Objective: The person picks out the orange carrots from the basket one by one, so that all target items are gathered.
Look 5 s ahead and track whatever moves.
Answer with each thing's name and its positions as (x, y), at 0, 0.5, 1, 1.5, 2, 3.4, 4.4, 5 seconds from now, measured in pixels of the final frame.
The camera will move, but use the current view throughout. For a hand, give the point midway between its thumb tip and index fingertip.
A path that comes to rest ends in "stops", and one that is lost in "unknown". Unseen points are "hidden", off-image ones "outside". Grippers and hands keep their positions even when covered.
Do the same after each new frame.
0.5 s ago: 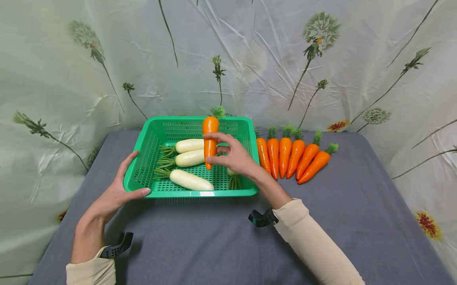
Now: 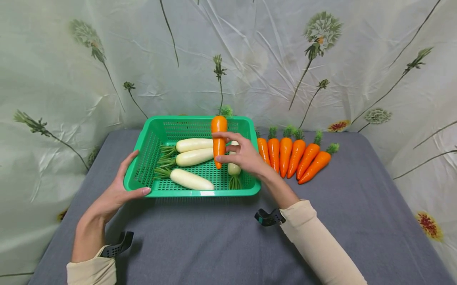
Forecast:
orange carrot with green top: (219, 139) (227, 139) (236, 136) (244, 135) (253, 135) (290, 139) (319, 149) (328, 159)
right hand: (212, 147) (220, 145) (229, 142) (240, 142) (249, 142) (287, 146) (314, 155) (323, 163)

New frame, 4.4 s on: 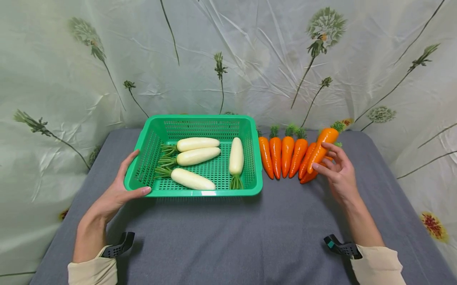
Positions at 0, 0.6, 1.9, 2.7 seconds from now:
orange carrot with green top: (321, 148) (331, 158) (331, 170) (332, 172)
right hand: (317, 154) (325, 163) (325, 172) (330, 171)

